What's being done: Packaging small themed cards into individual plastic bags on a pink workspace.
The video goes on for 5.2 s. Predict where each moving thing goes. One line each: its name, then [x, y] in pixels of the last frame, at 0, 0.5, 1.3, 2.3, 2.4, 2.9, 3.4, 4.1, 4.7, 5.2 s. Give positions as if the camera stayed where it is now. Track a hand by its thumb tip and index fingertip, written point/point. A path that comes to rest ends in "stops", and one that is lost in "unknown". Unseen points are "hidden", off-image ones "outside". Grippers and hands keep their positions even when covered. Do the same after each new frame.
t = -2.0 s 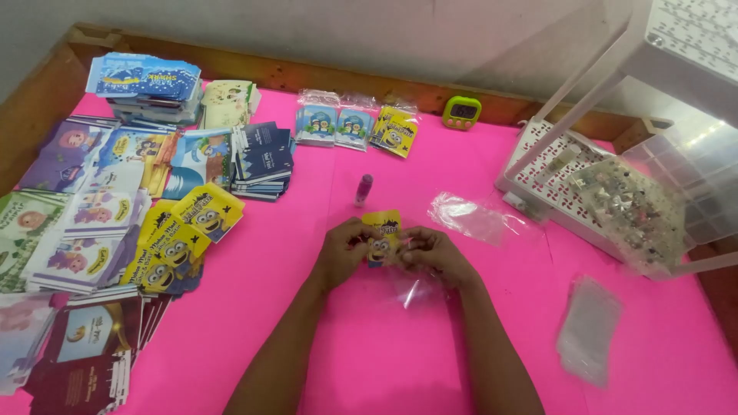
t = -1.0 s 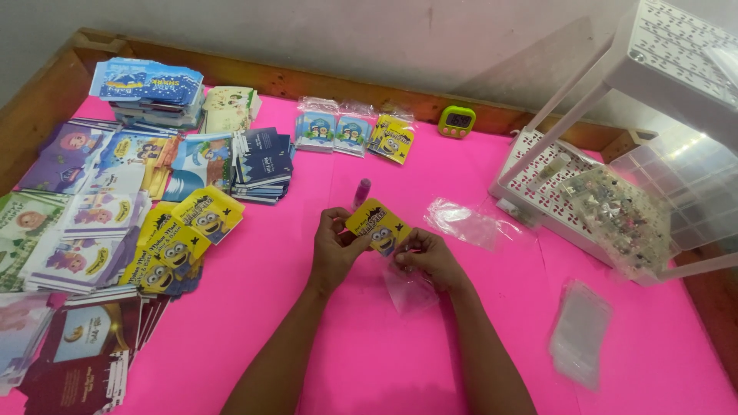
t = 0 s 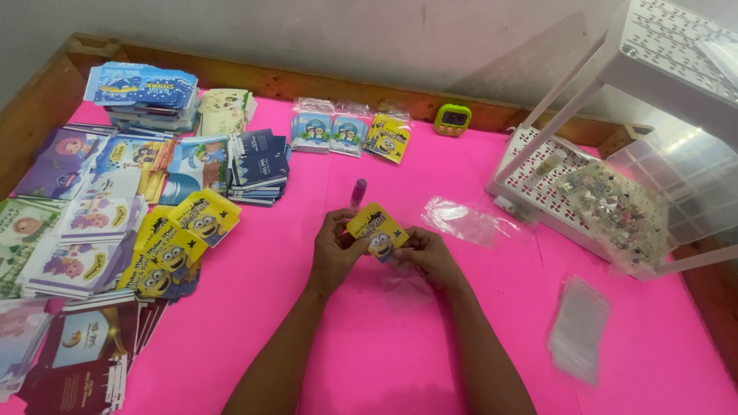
yellow Minion card envelope: [377, 232] [377, 234] [392, 245] [394, 254] [394, 254] [392, 256] [391, 257] stops
clear plastic bag: [404, 277] [401, 272] [399, 271] [398, 269] [397, 265] [394, 266] [394, 267] [396, 271] [393, 264] [393, 263]
left hand: [369, 240]/[356, 213] [360, 237]/[358, 214] [378, 251]/[378, 225] [378, 241]/[373, 224] [379, 243]/[376, 230] [380, 243]/[376, 233] [377, 245]/[373, 239] [375, 243]/[372, 240] [378, 240]/[374, 231] [378, 245]/[376, 234]
right hand: [386, 256]/[391, 240] [399, 242]/[395, 238] [397, 245]/[391, 235] [398, 261]/[393, 243] [397, 261]/[393, 243] [393, 276]/[384, 251] [392, 274]/[385, 258] [392, 269]/[384, 253] stops

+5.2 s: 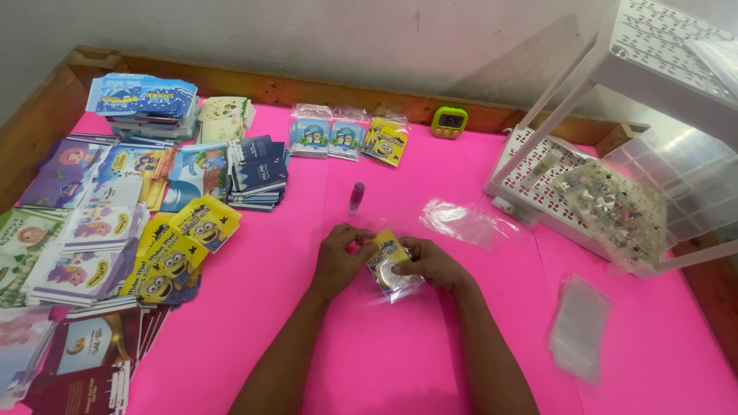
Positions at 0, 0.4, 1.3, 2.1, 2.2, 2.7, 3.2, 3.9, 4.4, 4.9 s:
yellow Minion card envelope: [392, 263] [394, 266] [389, 264] [392, 264] [392, 264] [394, 262] [395, 283] [387, 262] [387, 254] [389, 242]
clear plastic bag: [392, 264] [393, 264] [387, 259] [389, 257] [389, 257] [390, 255] [394, 277] [387, 255] [387, 248] [389, 237]
left hand: [377, 246]/[374, 235] [379, 248]/[376, 242] [372, 236]/[372, 238] [379, 249]/[378, 237] [380, 248]/[379, 238] [380, 251]/[380, 238] [383, 263]/[385, 254] [373, 248]/[371, 224] [370, 242]/[370, 229] [377, 245]/[374, 233]
right hand: [389, 275]/[382, 254] [390, 273]/[384, 251] [389, 276]/[382, 258] [392, 266]/[388, 250] [391, 266]/[387, 250] [393, 261]/[389, 248] [394, 254]/[393, 246] [399, 246]/[396, 239] [401, 251]/[399, 240] [398, 250]/[402, 236]

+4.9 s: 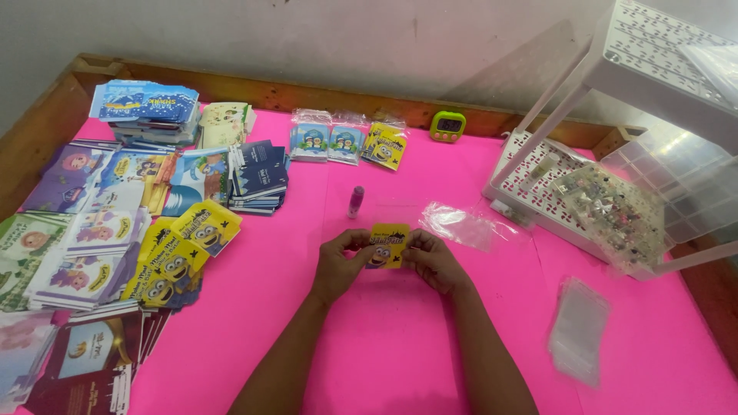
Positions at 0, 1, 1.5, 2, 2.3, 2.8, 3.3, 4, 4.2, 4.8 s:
yellow Minion card envelope: [387, 246] [401, 204] [387, 151] [387, 147] [386, 144] [384, 143] [378, 144] stops
clear plastic bag: [387, 241] [402, 200] [389, 145] [389, 141] [387, 140] [385, 138] stops
clear plastic bag: [459, 226] [459, 226] [459, 226] [459, 226] [459, 226] [459, 226] [459, 226] [459, 226] [466, 230] [469, 252]
left hand: [376, 249]/[373, 237] [372, 249]/[376, 239] [372, 249]/[378, 242] [373, 249]/[378, 242] [373, 248]/[378, 242] [373, 247]/[378, 241] [369, 246]/[379, 241] [328, 224]/[329, 222] [292, 219]/[292, 216] [210, 239]/[209, 231]
right hand: [397, 254]/[401, 240] [413, 223]/[412, 225] [386, 177]/[392, 165] [392, 170]/[403, 152] [392, 170]/[396, 157] [387, 168]/[393, 150] [387, 147]/[402, 132] [393, 201]/[394, 185] [391, 217]/[392, 202] [393, 251]/[393, 241]

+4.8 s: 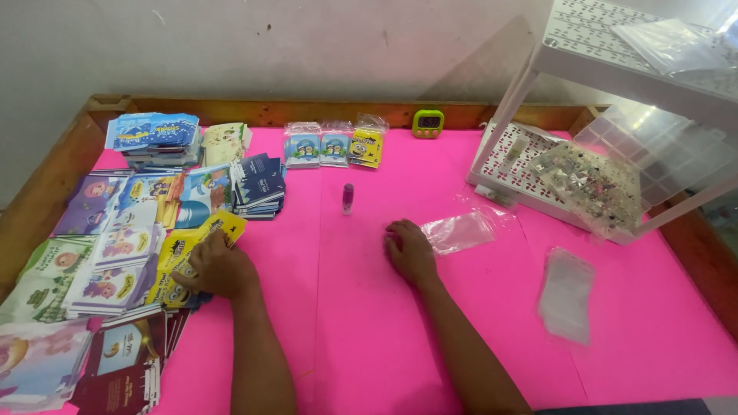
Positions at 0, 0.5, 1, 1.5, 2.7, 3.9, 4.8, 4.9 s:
yellow Minion card envelope: [205, 247] [341, 244] [368, 262] [366, 266] [363, 257] [366, 264] stops
purple glue stick: [347, 198] [347, 198] [347, 198] [345, 197] [338, 215] [348, 218] [358, 222] [357, 223]
left hand: [221, 242]/[220, 235] [319, 226]/[331, 228] [343, 221]/[327, 204] [356, 199]/[347, 196] [349, 211]/[347, 209] [361, 215]/[359, 215] [370, 224]/[361, 219] [369, 224]/[360, 220]
right hand: [387, 239]/[386, 230] [386, 239]/[381, 218] [388, 236]/[384, 227] [386, 239]/[380, 239] [368, 253]/[372, 240] [369, 266]/[366, 256] stops

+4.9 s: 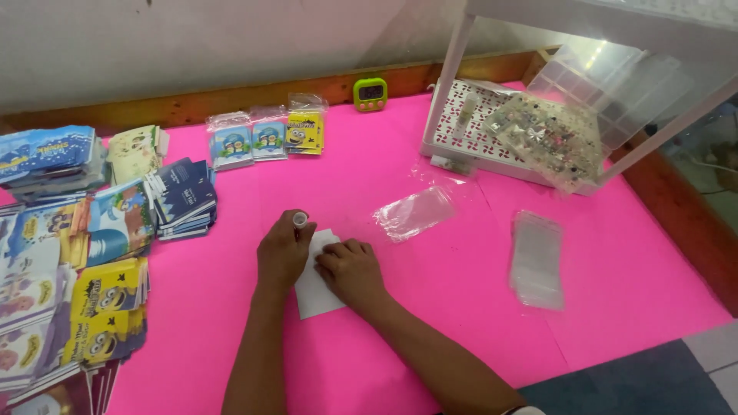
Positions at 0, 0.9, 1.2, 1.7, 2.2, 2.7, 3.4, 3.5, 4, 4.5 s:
purple glue stick: [299, 224] [259, 203] [264, 205] [287, 209] stops
left hand: [312, 222]/[302, 219] [257, 212]/[228, 195] [274, 212]/[254, 192] [295, 214]/[287, 195] [298, 224]/[286, 200] [301, 250]/[289, 244] [302, 250]/[303, 249] [299, 250]/[303, 251] [310, 266]/[311, 248] [303, 270]/[301, 268]
right hand: [322, 264]/[321, 260] [319, 257]/[313, 221] [321, 255]/[316, 236] [317, 261]/[303, 244] [312, 259]/[299, 247] [324, 265]/[336, 252] [321, 265]/[324, 245] stops

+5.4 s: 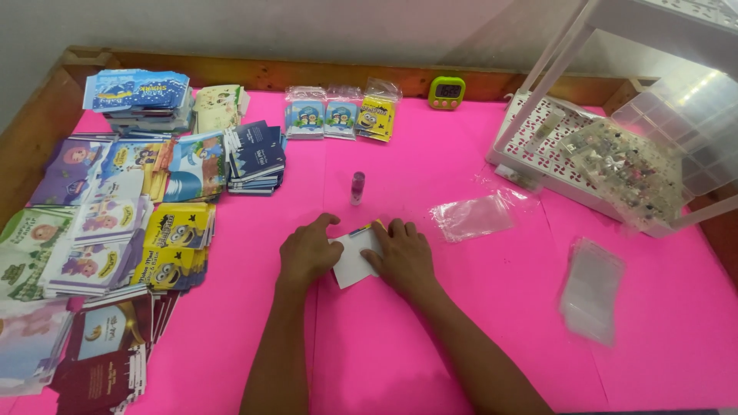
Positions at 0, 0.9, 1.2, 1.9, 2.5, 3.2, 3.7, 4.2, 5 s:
yellow Minion card envelope: [357, 254] [382, 248] [382, 249] [383, 252] [382, 251] [390, 217] [404, 218] [385, 216] [381, 221]
left hand: [335, 247]/[335, 223] [364, 242]/[370, 220] [365, 251]/[374, 225] [382, 276]/[383, 225] [377, 252]/[366, 229] [377, 230]/[373, 228] [375, 228]/[373, 216] [372, 224]/[371, 225] [363, 225]/[356, 207]
right hand: [365, 251]/[377, 225] [402, 228]/[393, 205] [389, 245]/[388, 217] [390, 248]/[384, 241] [391, 247]/[389, 223] [429, 214]/[411, 228] [413, 218]/[406, 224] [401, 226]/[399, 222] [429, 210]/[434, 203]

